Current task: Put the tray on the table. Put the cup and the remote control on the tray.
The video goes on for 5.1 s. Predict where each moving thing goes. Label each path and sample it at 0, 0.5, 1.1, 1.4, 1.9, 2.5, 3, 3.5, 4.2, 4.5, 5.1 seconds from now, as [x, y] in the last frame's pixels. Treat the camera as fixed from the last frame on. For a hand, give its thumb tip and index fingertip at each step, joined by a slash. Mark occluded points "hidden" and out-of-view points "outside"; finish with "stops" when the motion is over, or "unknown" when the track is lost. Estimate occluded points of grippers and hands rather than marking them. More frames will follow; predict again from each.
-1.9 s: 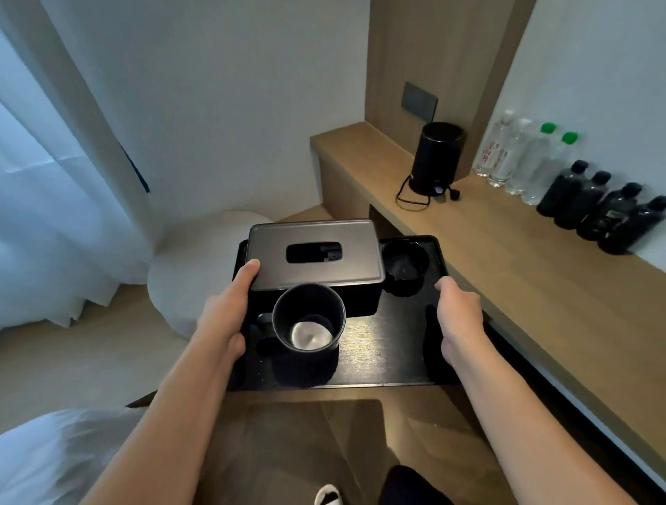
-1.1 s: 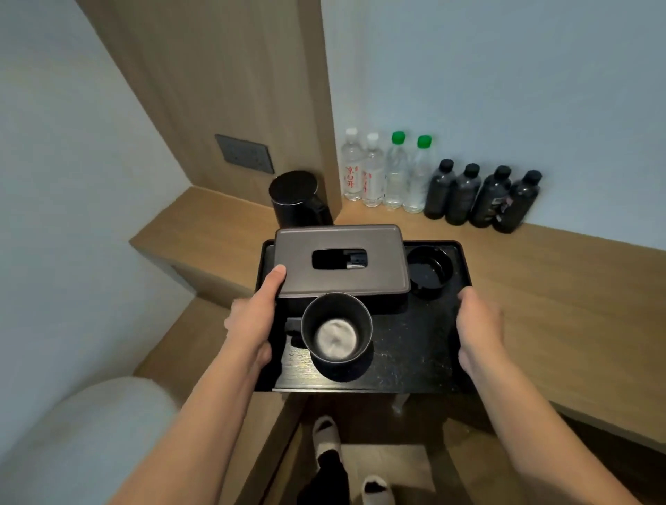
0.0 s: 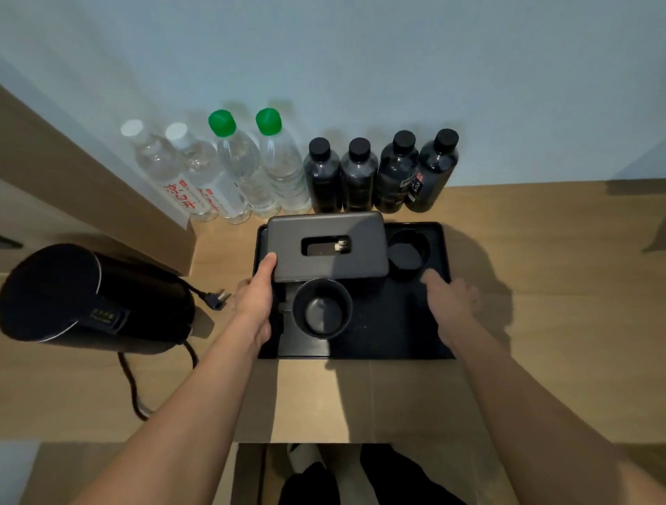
black tray with tissue box, mug and ashtray: [354, 292] [348, 278] [347, 264] stops
left hand: [271, 247]/[270, 275] [262, 239]/[250, 269] [267, 234]/[242, 224] [307, 258]/[288, 222] [583, 351]/[586, 298] outside unknown
right hand: [426, 272]/[453, 283] [409, 261]/[439, 266] [418, 268]/[441, 243] [431, 299]/[458, 247] outside unknown

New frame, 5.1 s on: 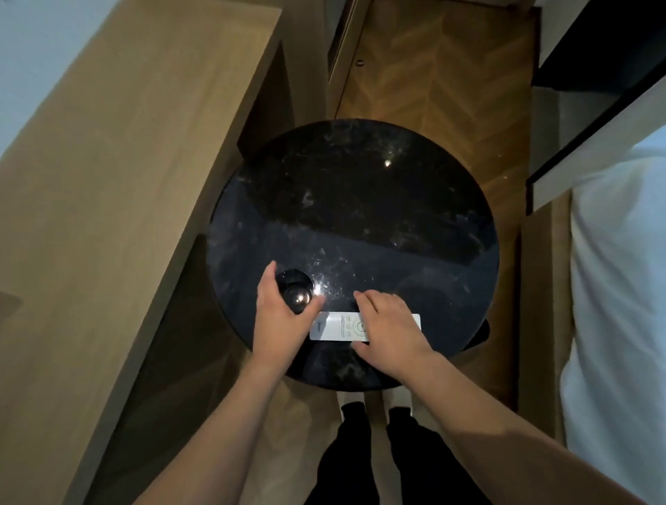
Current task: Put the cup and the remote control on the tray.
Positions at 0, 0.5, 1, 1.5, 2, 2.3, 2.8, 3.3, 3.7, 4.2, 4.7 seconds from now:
dark glass cup: [296, 292] [274, 286] [135, 365] outside hidden hidden hidden hidden hidden hidden hidden
white remote control: [364, 327] [354, 316] [252, 310] outside hidden hidden hidden hidden hidden hidden hidden
left hand: [322, 296]/[272, 260] [299, 290]/[258, 267] [176, 352]/[104, 354] outside unknown
right hand: [351, 339]/[355, 289] [343, 326]/[356, 304] [214, 318]/[237, 285] outside unknown

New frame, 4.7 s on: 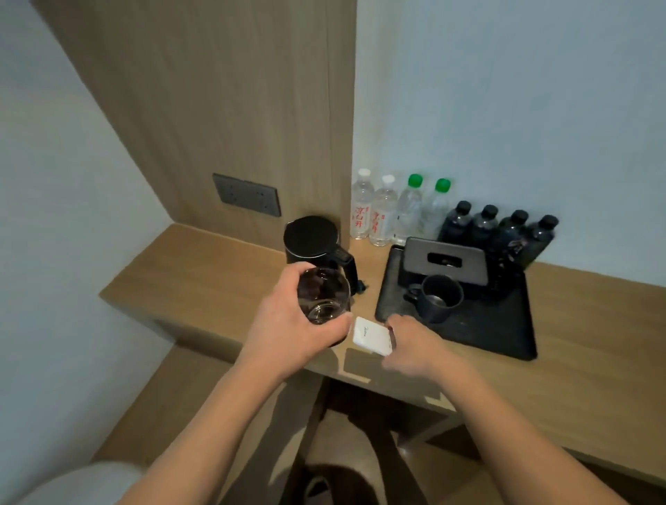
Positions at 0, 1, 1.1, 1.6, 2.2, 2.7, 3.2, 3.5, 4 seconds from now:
dark glass cup: [324, 298] [556, 227] [564, 226] [556, 230] [561, 239] [603, 248] [573, 259] [568, 265] [571, 259]
white remote control: [390, 342] [577, 322] [581, 312] [563, 300] [555, 325] [557, 324] [548, 324] [548, 319] [549, 312]
left hand: [351, 320]/[320, 267] [581, 242]/[555, 205] [586, 242]/[564, 206] [575, 246]/[553, 214] [579, 255]/[559, 223] [612, 267]/[598, 236] [563, 263]/[581, 248] [560, 261]/[580, 252] [566, 254]/[589, 243]
right hand: [379, 365]/[380, 329] [563, 325]/[552, 306] [570, 316]/[557, 297] [586, 325]/[553, 303] [571, 348]/[549, 314] [570, 352]/[570, 309] [542, 339]/[561, 330] [541, 331]/[568, 316] [540, 320]/[570, 310]

